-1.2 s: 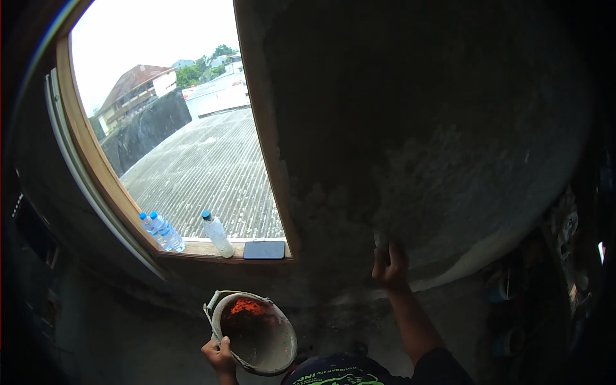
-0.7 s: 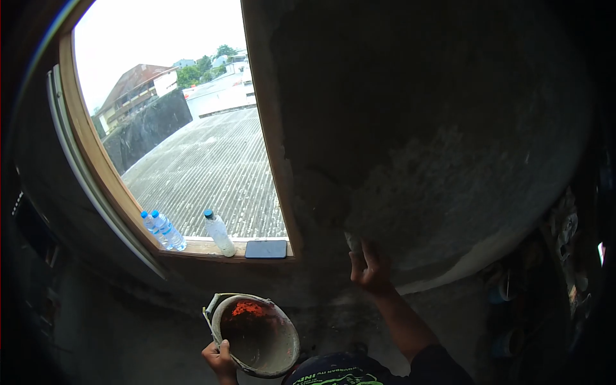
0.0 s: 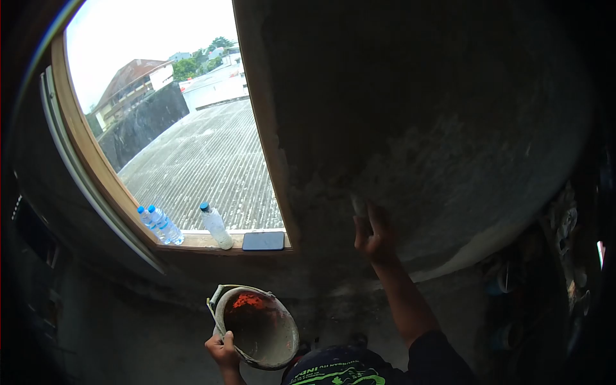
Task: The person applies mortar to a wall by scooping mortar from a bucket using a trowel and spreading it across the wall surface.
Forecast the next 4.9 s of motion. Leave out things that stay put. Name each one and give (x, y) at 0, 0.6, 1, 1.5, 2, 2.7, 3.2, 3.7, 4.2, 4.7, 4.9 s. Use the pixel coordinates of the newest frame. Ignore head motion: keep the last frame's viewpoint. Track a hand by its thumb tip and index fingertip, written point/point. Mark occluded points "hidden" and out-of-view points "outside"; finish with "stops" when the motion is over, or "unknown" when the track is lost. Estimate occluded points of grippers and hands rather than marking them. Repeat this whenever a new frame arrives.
mortar-coated orange bucket: (256, 326) (258, 326) (261, 325) (262, 326) (261, 327) (262, 325) (256, 327) (252, 319) (250, 317) (237, 312) (238, 322)
pointed mortar trowel: (353, 189) (354, 210) (355, 191) (339, 193) (325, 203) (388, 232) (367, 315) (287, 317) (281, 339) (307, 305) (323, 255)
left hand: (228, 334)/(230, 344) (229, 334)/(231, 343) (232, 333)/(233, 344) (233, 333)/(235, 344) (232, 335)/(233, 345) (233, 332)/(235, 342) (232, 340)/(232, 354) (235, 339)/(231, 347) (232, 331)/(228, 337) (208, 320)/(204, 333) (214, 327)/(213, 336)
right hand: (358, 218)/(367, 199) (363, 235)/(367, 220) (360, 219)/(367, 200) (347, 223)/(354, 204) (340, 232)/(342, 212) (386, 253)/(393, 239) (364, 337)/(373, 322) (299, 325)/(293, 309) (300, 345)/(292, 332) (336, 322)/(322, 318) (333, 296)/(330, 280)

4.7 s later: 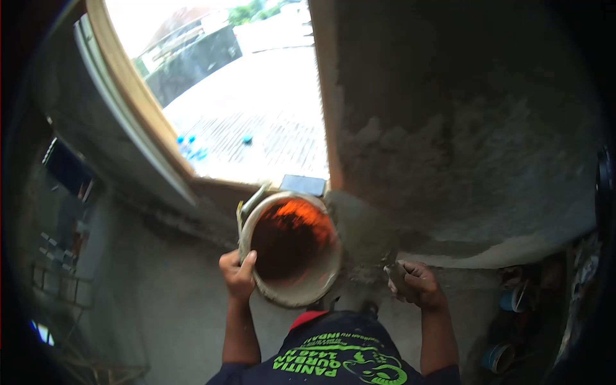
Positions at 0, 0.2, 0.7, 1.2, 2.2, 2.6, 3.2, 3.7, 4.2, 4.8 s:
mortar-coated orange bucket: (291, 248) (285, 261) (275, 269) (275, 269) (279, 267) (290, 255) (279, 255) (268, 255) (250, 252) (263, 236)
pointed mortar trowel: (377, 250) (412, 192) (406, 152) (403, 147) (394, 261) (352, 270) (309, 249) (264, 265) (273, 256) (267, 268)
left hand: (253, 253)/(245, 270) (255, 264)/(251, 275) (247, 271)/(242, 282) (247, 271)/(243, 281) (249, 271)/(247, 282) (262, 260)/(260, 272) (248, 279)/(237, 287) (223, 277)/(213, 284) (206, 279)/(201, 285) (232, 259)/(221, 267)
right hand: (408, 274)/(389, 269) (415, 241)/(412, 224) (408, 180)/(418, 164) (411, 173)/(418, 156) (392, 283)/(400, 275) (371, 289)/(374, 273) (322, 274)/(321, 253) (291, 284)/(283, 264) (303, 273)/(302, 261) (296, 277)/(285, 278)

